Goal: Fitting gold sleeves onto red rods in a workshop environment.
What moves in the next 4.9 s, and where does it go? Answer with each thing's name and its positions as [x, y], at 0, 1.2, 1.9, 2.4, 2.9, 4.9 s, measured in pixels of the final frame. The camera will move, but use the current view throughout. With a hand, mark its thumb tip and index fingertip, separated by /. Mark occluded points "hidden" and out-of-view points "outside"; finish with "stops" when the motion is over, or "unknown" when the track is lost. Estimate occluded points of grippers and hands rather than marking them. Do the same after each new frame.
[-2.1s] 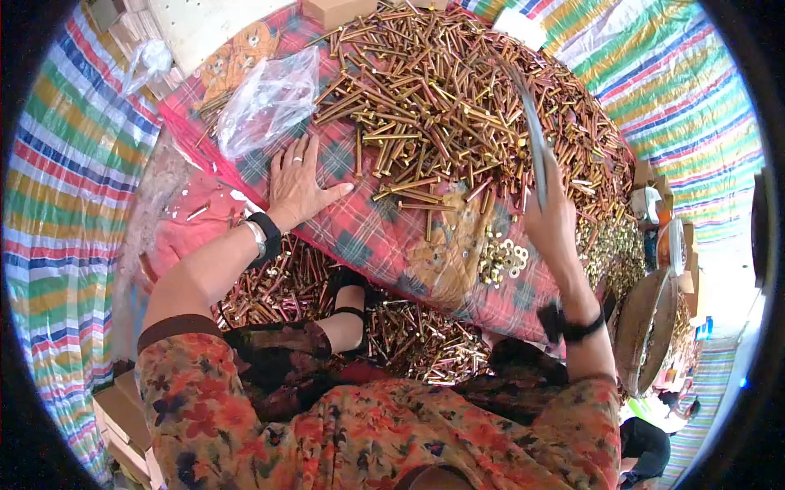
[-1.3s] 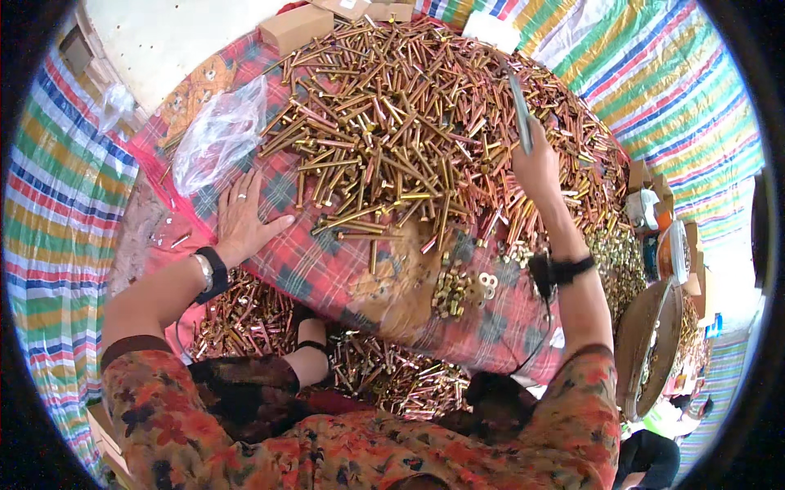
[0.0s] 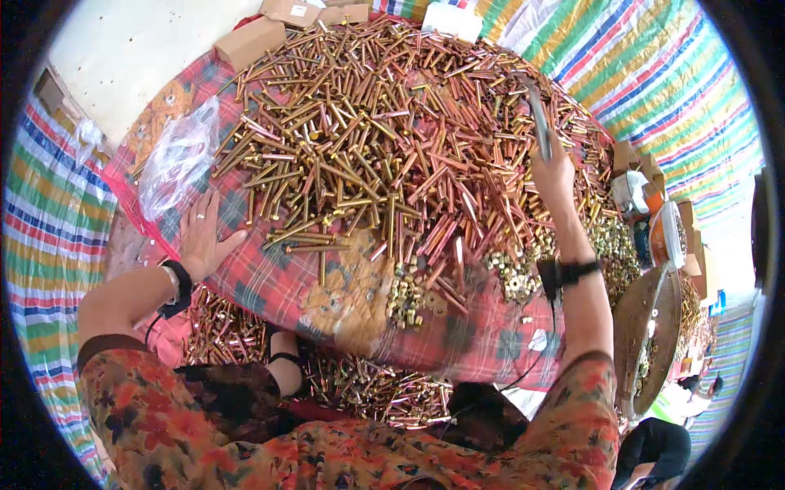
blue-handled metal rake tool: [540, 122] [579, 183] [547, 128] [561, 161] [541, 164] [571, 242]
left hand: [241, 235]/[213, 191] [235, 234]/[211, 191] [231, 242]/[207, 196] [239, 233]/[214, 190] [235, 234]/[211, 192] [238, 217]/[222, 179]
right hand: [540, 153]/[550, 130] [577, 236]/[589, 204] [543, 151]/[548, 147] [552, 190]/[571, 173] [524, 197]/[543, 181] unknown

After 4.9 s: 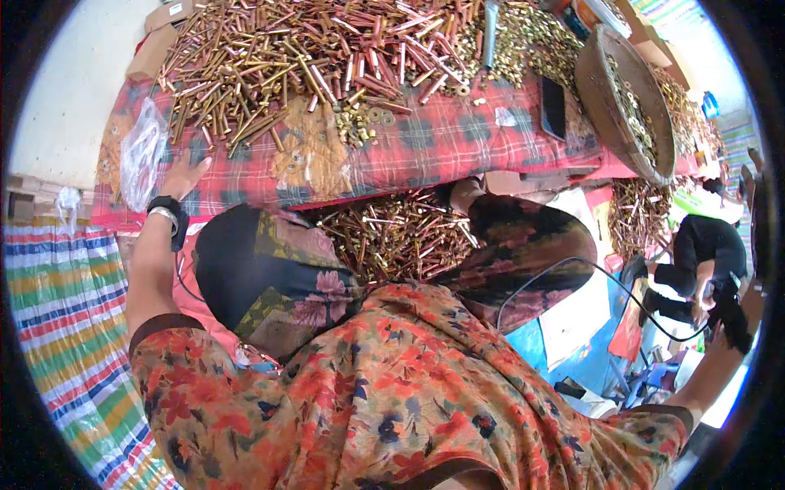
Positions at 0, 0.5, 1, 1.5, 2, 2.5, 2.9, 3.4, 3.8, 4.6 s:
long gold bolt: hidden hidden hidden hidden [269, 127] [291, 132] [304, 138] [315, 137] stops
left hand: [208, 162]/[184, 149] [204, 165]/[184, 154] [194, 129]/[192, 125] [277, 132]/[275, 126] [259, 142]/[254, 133] [286, 136]/[292, 141] [310, 132]/[310, 141] [315, 135]/[320, 146] stops

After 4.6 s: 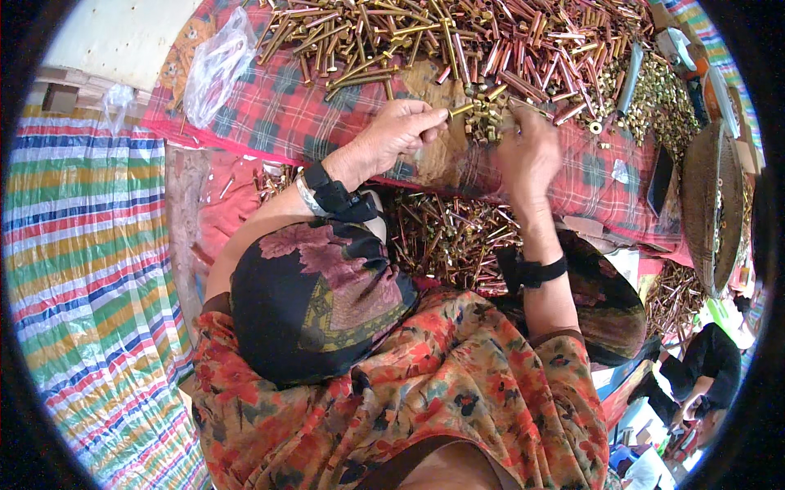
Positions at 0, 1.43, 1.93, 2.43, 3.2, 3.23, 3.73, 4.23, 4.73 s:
long gold bolt: [444, 116] [445, 118] [449, 131] [444, 132] [449, 129] [449, 129] [450, 126] [448, 136] [450, 134]
reddish metal sleeve: hidden [454, 116] [457, 130] [452, 132] [448, 128] [448, 128] [451, 126] [454, 138] [458, 135]
small gold hex nut: hidden hidden [495, 127] [474, 127] [478, 127] [478, 127] [480, 127] [477, 138] [473, 135]
left hand: [442, 114]/[442, 130] [448, 115]/[449, 128] [450, 126]/[448, 138] [447, 127]/[445, 138] [451, 135]/[447, 133] [450, 135]/[447, 132] [446, 134]/[446, 130] [449, 139]/[447, 136] [450, 139]/[447, 137]
right hand: [504, 126]/[512, 114] [500, 135]/[509, 127] [497, 129]/[496, 113] [481, 139]/[479, 117] [481, 131]/[477, 115] [481, 130]/[476, 115] [482, 126]/[474, 119] [476, 125]/[479, 105] [478, 134]/[492, 97]

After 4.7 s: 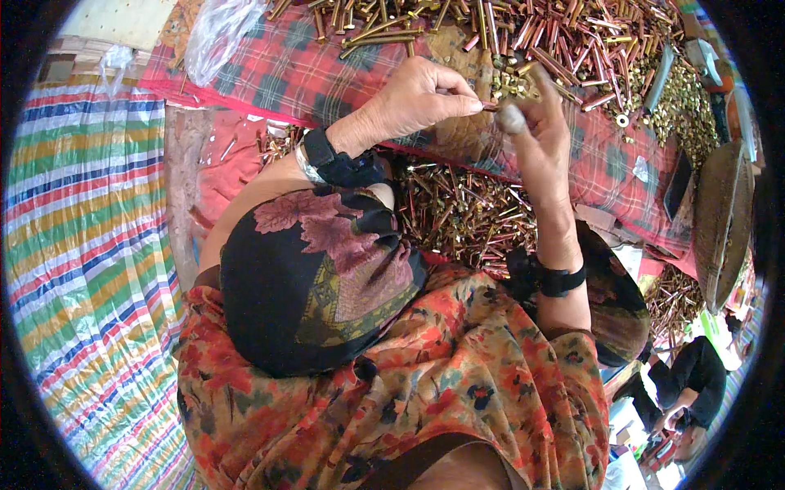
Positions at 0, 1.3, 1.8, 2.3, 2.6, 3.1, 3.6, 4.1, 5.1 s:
long gold bolt: [410, 50] [472, 75] [482, 79] [483, 98] [484, 98] [466, 93] [466, 85] [463, 88] [455, 85]
reddish metal sleeve: hidden hidden hidden hidden hidden hidden [548, 88] [521, 94] [461, 85]
left hand: [477, 109]/[472, 107] [471, 75]/[480, 64] [482, 86]/[476, 75] [487, 102]/[482, 110] [486, 93]/[482, 98] [475, 80]/[473, 90] [468, 82]/[466, 90] [465, 90]/[462, 96] [463, 82]/[452, 94]
right hand: [506, 108]/[523, 72] [494, 89]/[493, 87] [520, 84]/[516, 78] [520, 97]/[522, 84] [512, 101]/[516, 87] [521, 104]/[524, 85] [566, 109]/[566, 95] [543, 113]/[534, 90] [496, 111]/[494, 102]

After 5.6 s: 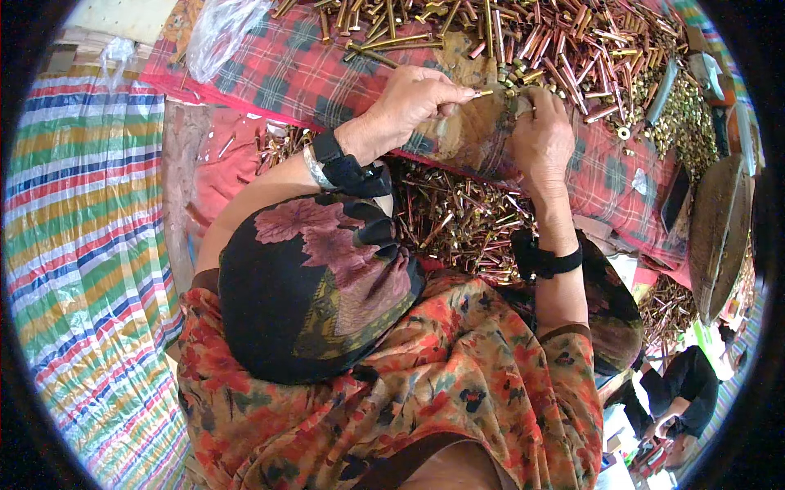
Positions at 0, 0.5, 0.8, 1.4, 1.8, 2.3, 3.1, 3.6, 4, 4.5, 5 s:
long gold bolt: [460, 96] [464, 102] [476, 112] [473, 115] [469, 116] [470, 121] [479, 125] hidden hidden hidden hidden
long gold bolt: [374, 56] [374, 56] [374, 56] [374, 56] [374, 56] [374, 56] [374, 56] [400, 69] [422, 82] [453, 102] [470, 105]
reddish metal sleeve: [467, 94] [472, 101] [481, 112] [477, 115] [475, 116] [479, 122] [485, 126] hidden hidden hidden hidden
small gold hex nut: hidden hidden [509, 111] [502, 114] [496, 116] [498, 121] [498, 126] hidden hidden hidden hidden
left hand: [470, 94]/[459, 106] [473, 99]/[461, 109] [480, 109]/[468, 118] [476, 111]/[464, 119] [475, 112]/[463, 124] [478, 118]/[463, 126] [477, 121]/[462, 130] [394, 73]/[400, 66] [429, 56]/[428, 49] [469, 94]/[472, 91] [482, 98]/[475, 100]
right hand: [530, 105]/[531, 95] [509, 125]/[514, 115] [512, 116]/[510, 98] [503, 122]/[503, 109] [500, 119]/[499, 116] [498, 122]/[507, 91] [505, 121]/[517, 89] [585, 114]/[601, 114] [564, 113]/[571, 106] [562, 110]/[568, 107] [497, 104]/[500, 102]

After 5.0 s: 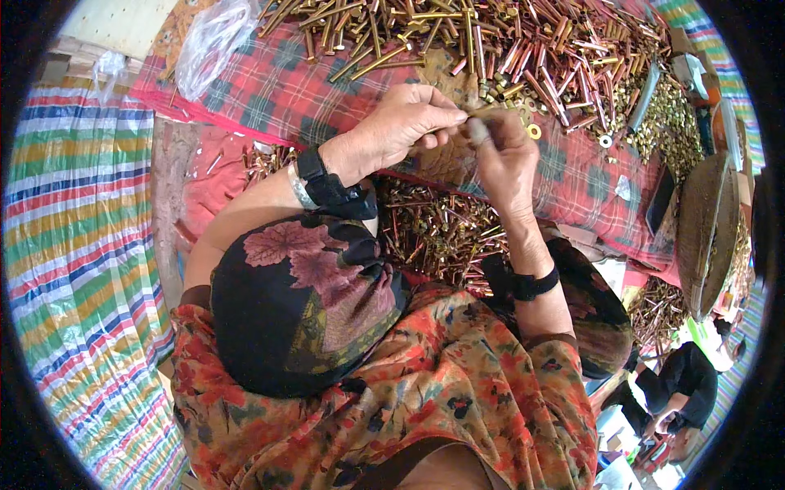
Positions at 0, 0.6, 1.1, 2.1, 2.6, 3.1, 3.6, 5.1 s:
reddish metal sleeve: hidden [529, 81] [469, 104] [456, 113] [461, 119] [459, 125] [460, 133] hidden
small gold hex nut: hidden hidden hidden hidden [522, 117] [484, 121] [477, 133] hidden
left hand: [462, 115]/[456, 117] [448, 104]/[442, 106] [462, 94]/[466, 95] [463, 109]/[461, 124] [461, 111]/[460, 130] [462, 120]/[457, 139] [457, 137]/[448, 134] [347, 126]/[344, 80]
right hand: [477, 120]/[480, 118] [513, 89]/[510, 92] [441, 115]/[443, 113] [587, 133]/[592, 127] [527, 121]/[525, 106] [487, 127]/[487, 109] [480, 130]/[474, 139] [381, 50]/[406, 53]

